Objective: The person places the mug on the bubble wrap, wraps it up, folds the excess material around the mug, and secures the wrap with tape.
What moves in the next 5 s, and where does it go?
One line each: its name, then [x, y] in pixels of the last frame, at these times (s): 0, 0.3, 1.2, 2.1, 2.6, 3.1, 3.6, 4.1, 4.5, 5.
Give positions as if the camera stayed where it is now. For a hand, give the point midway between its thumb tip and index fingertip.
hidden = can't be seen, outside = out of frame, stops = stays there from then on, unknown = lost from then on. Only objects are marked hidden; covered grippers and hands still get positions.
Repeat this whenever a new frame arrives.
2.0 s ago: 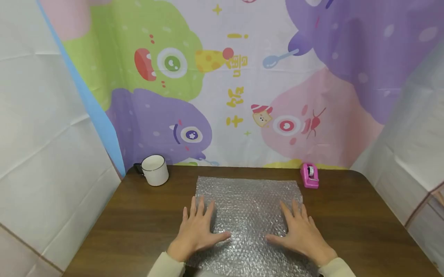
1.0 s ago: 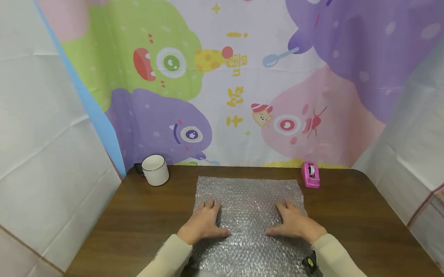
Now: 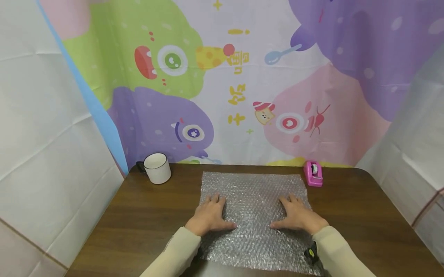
left hand: [228, 207] [228, 207] [228, 213] [227, 213] [227, 213] [228, 213] [227, 213] [223, 212] [212, 204] [192, 187]
right hand: [270, 208] [271, 207] [272, 213] [274, 190] [275, 184] [274, 187] stops

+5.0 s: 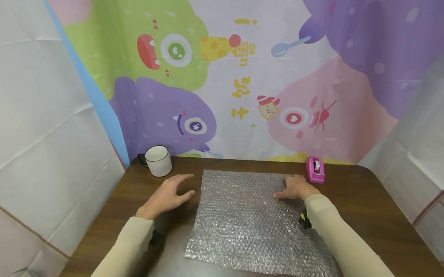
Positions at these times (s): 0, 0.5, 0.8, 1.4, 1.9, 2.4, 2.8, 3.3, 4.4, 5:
white mug with black handle: [158, 161] [158, 161] [158, 161] [158, 161] [158, 161] [158, 161] [158, 161] [157, 164] [157, 165] [164, 171]
left hand: [193, 181] [170, 167] [158, 160] [137, 151] [134, 152] [138, 153] [142, 150] [142, 159] [145, 169] [149, 172]

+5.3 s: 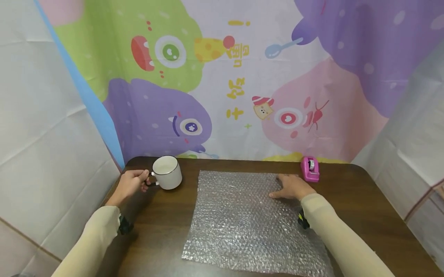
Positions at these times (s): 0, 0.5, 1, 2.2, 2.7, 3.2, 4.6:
white mug with black handle: [166, 173] [192, 177] [211, 188] [246, 197] [252, 199] stops
left hand: [151, 174] [173, 177] [192, 186] [225, 192] [231, 192] [232, 194] [235, 193]

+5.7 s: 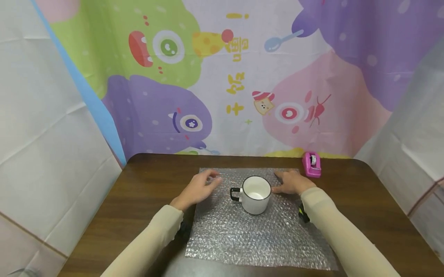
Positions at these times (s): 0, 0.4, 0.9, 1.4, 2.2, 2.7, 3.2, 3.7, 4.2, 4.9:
left hand: [218, 174] [212, 168] [209, 161] [210, 155] [201, 161] [202, 165] [203, 170] [204, 165] [206, 166] [208, 161]

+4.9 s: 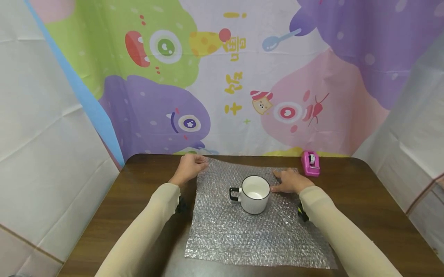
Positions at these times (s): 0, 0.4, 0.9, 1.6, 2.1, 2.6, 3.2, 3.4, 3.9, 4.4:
left hand: [207, 161] [208, 159] [209, 159] [215, 157] [218, 156] [223, 156] [227, 157] [229, 159] [236, 161] [243, 164]

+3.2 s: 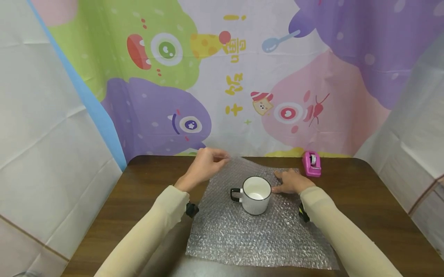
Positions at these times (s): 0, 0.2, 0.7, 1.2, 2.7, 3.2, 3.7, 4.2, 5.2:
left hand: [228, 158] [230, 159] [236, 161] [244, 164] [259, 182] [262, 186] [253, 187] [251, 187] [243, 187]

